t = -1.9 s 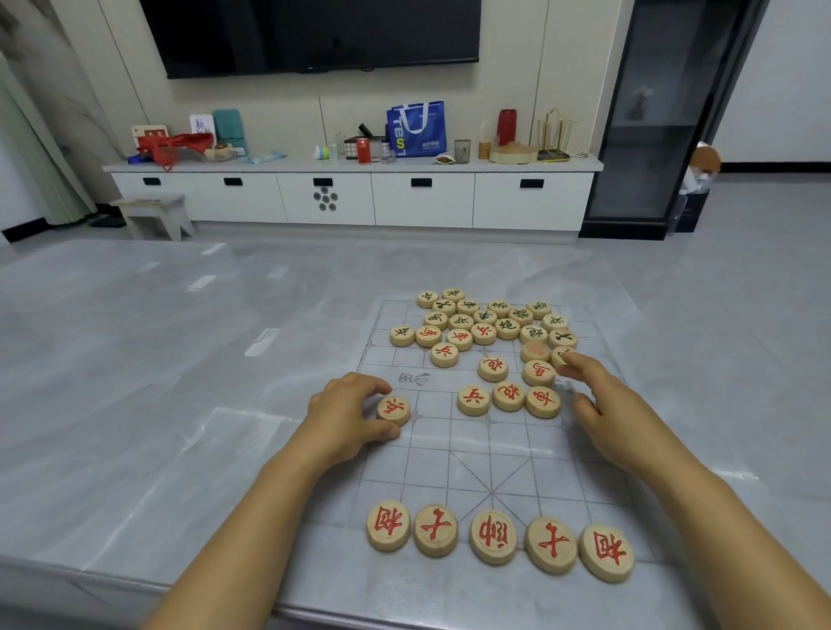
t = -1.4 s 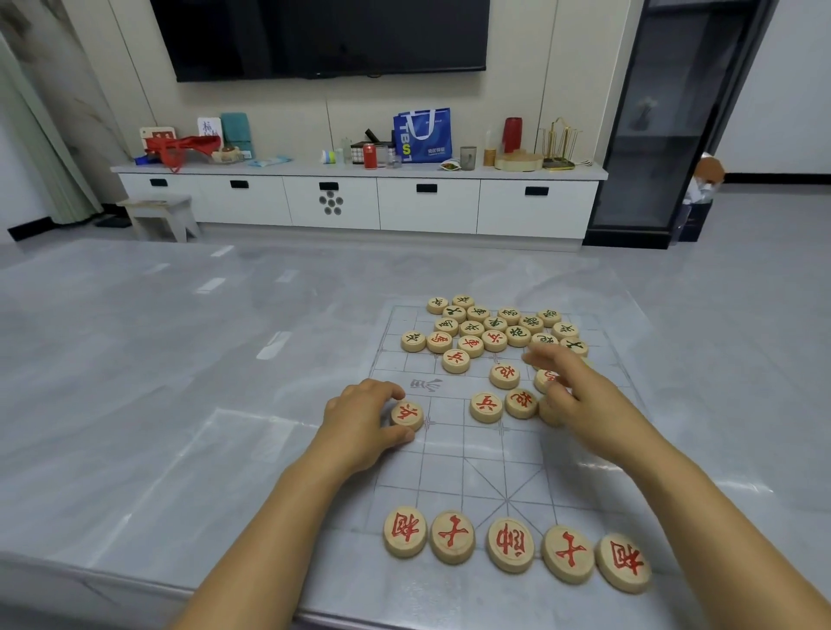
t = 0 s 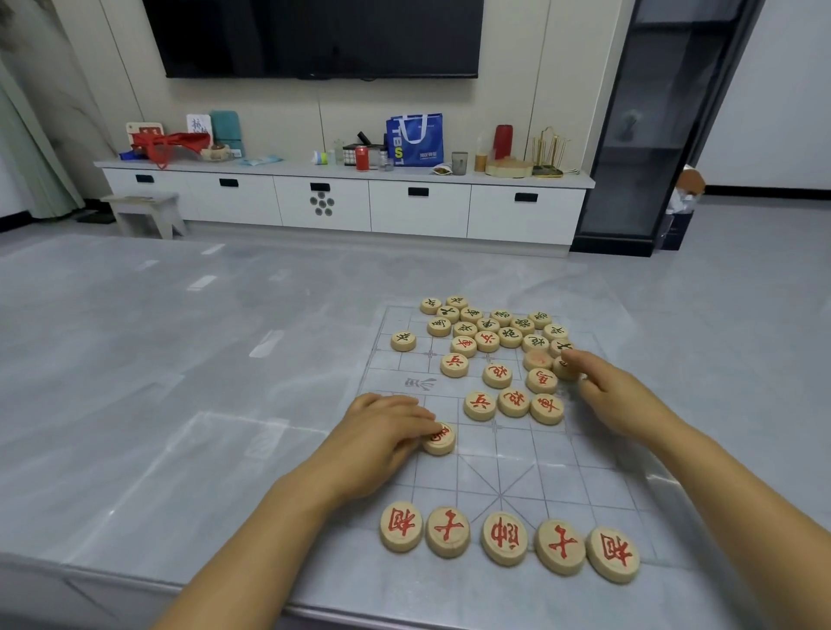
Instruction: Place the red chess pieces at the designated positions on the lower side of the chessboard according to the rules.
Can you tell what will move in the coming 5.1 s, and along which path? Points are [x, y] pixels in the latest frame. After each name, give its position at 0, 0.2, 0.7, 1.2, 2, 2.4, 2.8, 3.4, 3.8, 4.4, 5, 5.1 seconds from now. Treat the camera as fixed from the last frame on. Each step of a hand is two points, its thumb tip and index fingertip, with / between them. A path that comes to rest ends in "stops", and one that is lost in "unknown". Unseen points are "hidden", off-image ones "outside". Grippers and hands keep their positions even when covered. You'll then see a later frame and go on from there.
red horse chess piece: [439, 439] [430, 438] [391, 449] [345, 536] [348, 531] [345, 517] [344, 521] [352, 521] stops
red horse chess piece: [541, 381] [538, 381] [624, 440] [665, 548] [674, 572] [673, 570] [672, 569] [670, 567] [670, 567] [661, 555] [668, 562] [668, 562]
left hand: [427, 424]/[453, 408] [426, 437]/[443, 412] [398, 466]/[384, 455] [361, 576]/[370, 506] [360, 561]/[367, 496] [346, 537]/[376, 493] [347, 538]/[364, 498] [364, 539]/[365, 497] [365, 544]/[364, 497] [368, 538]/[368, 498] [366, 543]/[369, 486] [370, 548]/[367, 481]
right hand: [581, 379]/[554, 347] [560, 389]/[527, 368] [652, 457]/[606, 428] [677, 563]/[640, 546] [683, 623]/[628, 529] outside/[637, 519] outside/[650, 532] outside/[647, 533] [694, 621]/[652, 539] [645, 582]/[647, 540] outside/[654, 529] outside/[656, 515]

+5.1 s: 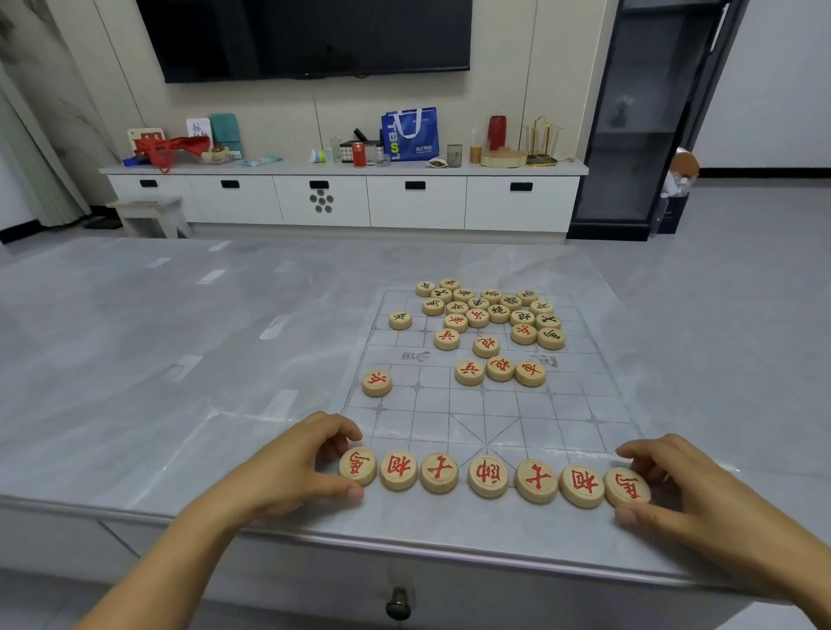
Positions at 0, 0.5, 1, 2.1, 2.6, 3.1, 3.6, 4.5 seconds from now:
red chariot chess piece: [530, 373] [530, 373] [530, 373] [570, 399] [580, 411] [584, 410] [584, 408] [653, 446]
red chariot chess piece: [454, 323] [454, 323] [454, 323] [454, 323] [454, 323] [454, 323] [459, 321] [307, 414]
red soldier chess piece: [476, 317] [476, 317] [476, 317] [476, 317] [476, 317] [476, 317] [476, 317] [416, 327]
left hand: [372, 487]/[367, 434] [375, 381]/[366, 363] [390, 377]/[385, 347] [380, 374]/[371, 346] [389, 395]/[368, 359] [379, 389]/[376, 356] [464, 316]/[470, 316] [319, 417]/[322, 404]
right hand: [649, 517]/[615, 448] [598, 396]/[596, 372] [562, 378]/[542, 344] [571, 409]/[549, 397] [572, 410]/[568, 384] [561, 412]/[566, 386] [562, 408]/[560, 377] [641, 465]/[626, 440]

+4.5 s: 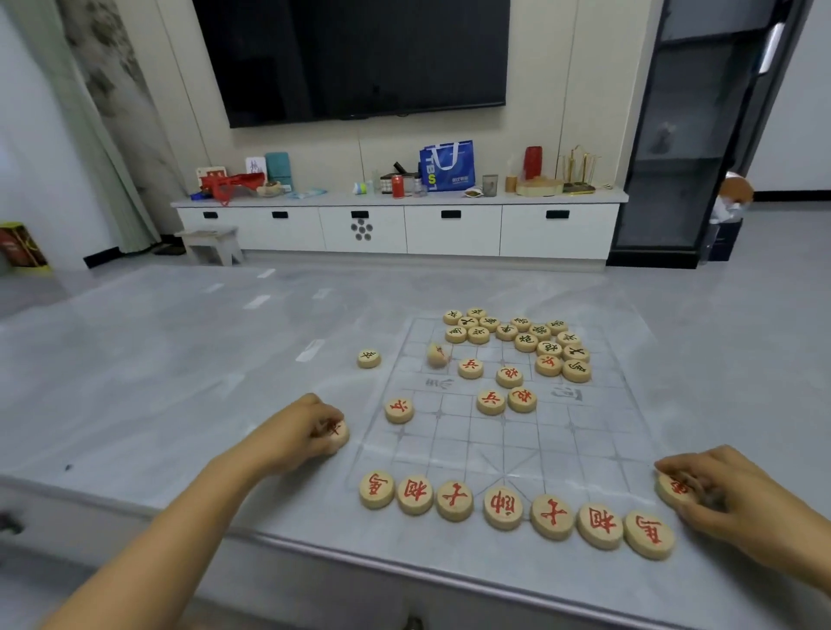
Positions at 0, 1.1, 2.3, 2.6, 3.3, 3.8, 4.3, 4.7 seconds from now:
red chariot chess piece: [677, 488] [705, 547] [703, 551] [715, 541] [700, 540] stops
red chariot chess piece: [334, 434] [343, 479] stops
left hand: [343, 438]/[347, 425] [363, 501]/[338, 466] [341, 497]/[356, 449] [342, 494]/[350, 467] stops
right hand: [667, 508]/[648, 480] [727, 594]/[675, 488] [731, 606]/[683, 493] [726, 606]/[708, 533] [712, 608]/[670, 489] [733, 595]/[670, 514] [705, 593]/[679, 520] [708, 596]/[678, 517]

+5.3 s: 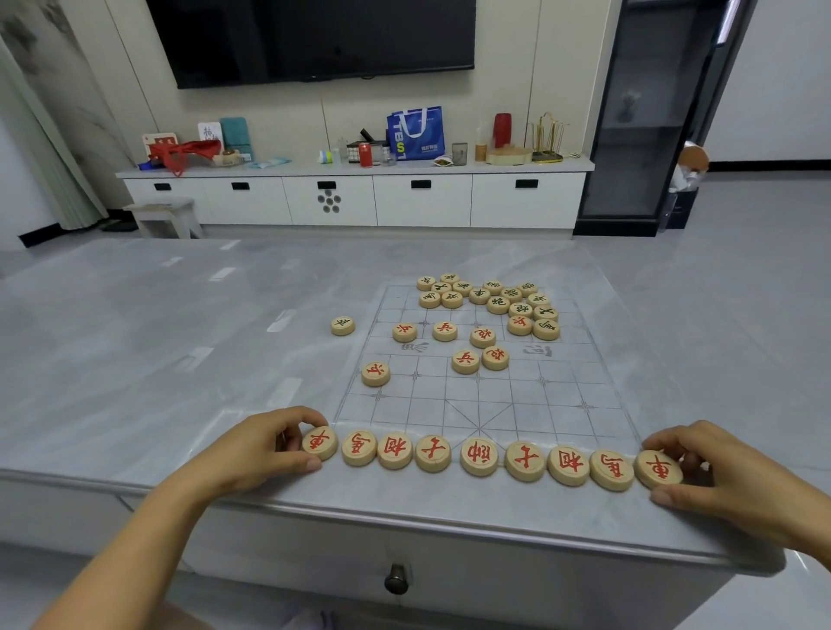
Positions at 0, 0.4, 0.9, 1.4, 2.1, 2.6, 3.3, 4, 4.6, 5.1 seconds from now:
red cannon chess piece: [495, 357] [495, 357] [495, 357] [495, 357] [516, 360] [552, 380] [604, 375] [580, 403] stops
red cannon chess piece: [482, 336] [482, 336] [482, 336] [482, 336] [482, 336] [484, 335] [362, 348] [369, 389] [377, 392] [378, 392]
left hand: [323, 456]/[331, 428] [325, 454]/[334, 424] [326, 415]/[325, 398] [368, 353]/[378, 338] [383, 364]/[394, 354] [479, 331]/[481, 319] [369, 354]/[377, 337] [374, 393]/[383, 353] [378, 402]/[386, 367] [382, 399]/[386, 370]
right hand: [684, 511]/[636, 453] [681, 511]/[638, 447] [670, 413]/[656, 387] [525, 351]/[512, 327] [517, 363]/[503, 346] [554, 373]/[535, 369] [589, 373]/[594, 356] [573, 413]/[566, 386] [573, 415]/[572, 377] [568, 407]/[564, 379]

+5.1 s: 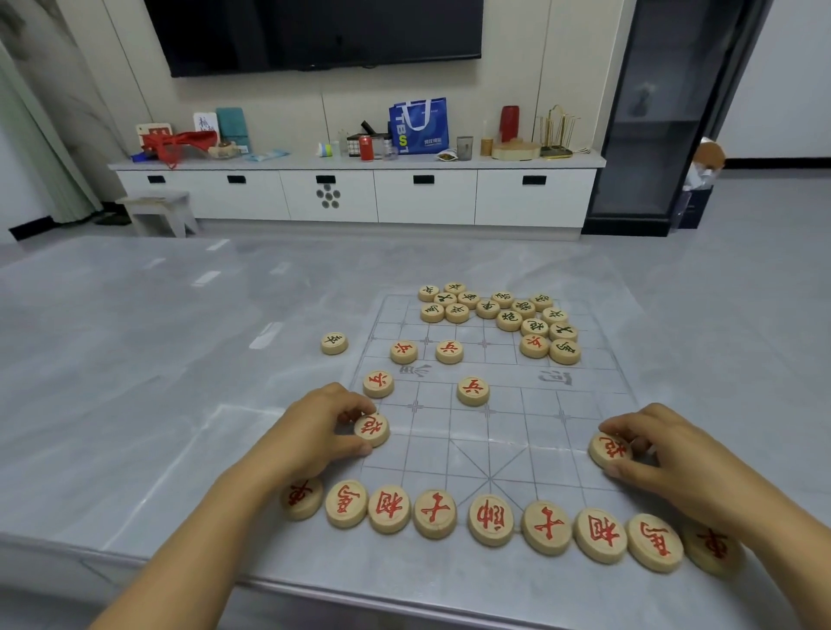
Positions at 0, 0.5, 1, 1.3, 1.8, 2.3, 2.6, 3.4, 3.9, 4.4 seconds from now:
red soldier chess piece: [378, 383] [378, 383] [381, 385] [359, 389] [336, 399] stops
red soldier chess piece: [473, 390] [473, 390] [473, 390] [469, 389] [480, 401] [464, 412] [435, 409] [416, 400] stops
red soldier chess piece: [449, 351] [449, 351] [449, 351] [449, 351] [449, 351] [449, 351] [449, 351] [449, 351] [449, 351] [478, 373]
left hand: [375, 438]/[381, 401] [376, 440]/[378, 397] [370, 374]/[400, 363] [365, 377]/[381, 369] [335, 406]/[339, 368] [333, 401]/[344, 370] [342, 402]/[343, 372] stops
right hand: [596, 454]/[589, 418] [593, 461]/[589, 418] [491, 403]/[473, 366] [473, 406]/[449, 371] [480, 401]/[455, 366] [446, 418]/[449, 374] [416, 413]/[427, 380] [401, 401]/[413, 376] [426, 369]/[436, 339] [473, 364]/[475, 359]

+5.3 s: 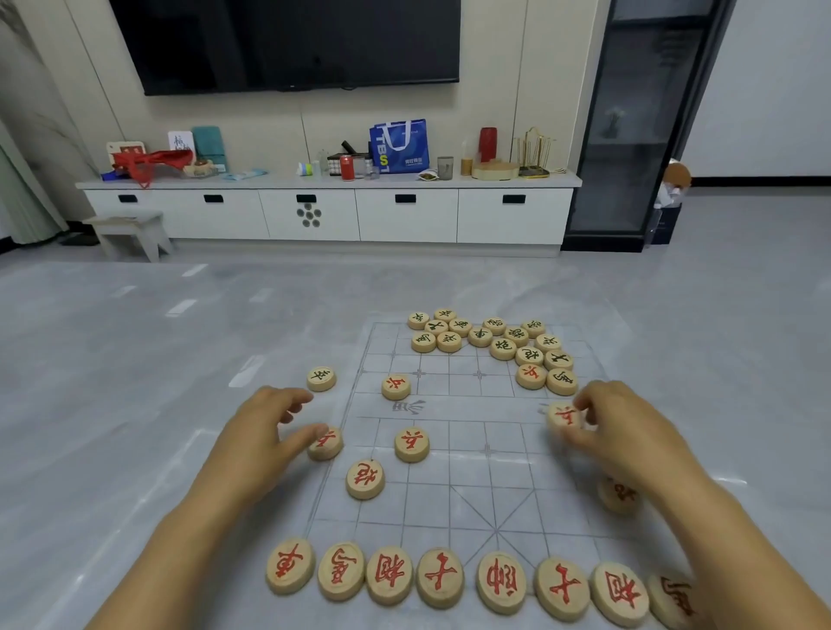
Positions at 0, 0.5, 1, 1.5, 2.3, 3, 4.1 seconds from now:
red soldier chess piece: [564, 417] [629, 453] [640, 450] [637, 437] [564, 450] stops
red soldier chess piece: [396, 386] [449, 411] [510, 440] [485, 432] [489, 445] stops
red soldier chess piece: [531, 375] [531, 375] [531, 375] [531, 375] [531, 375] [531, 375] [606, 426]
left hand: [324, 420]/[316, 387] [421, 385]/[399, 366] [513, 448]/[523, 410] [488, 438]/[498, 411] [494, 451]/[494, 416] [503, 417]/[495, 387] [592, 408]/[598, 377]
right hand: [553, 415]/[570, 401] [621, 460]/[624, 422] [631, 446]/[631, 418] [627, 435]/[629, 412] [550, 447]/[557, 419] [549, 441]/[556, 401] [632, 421]/[610, 386]

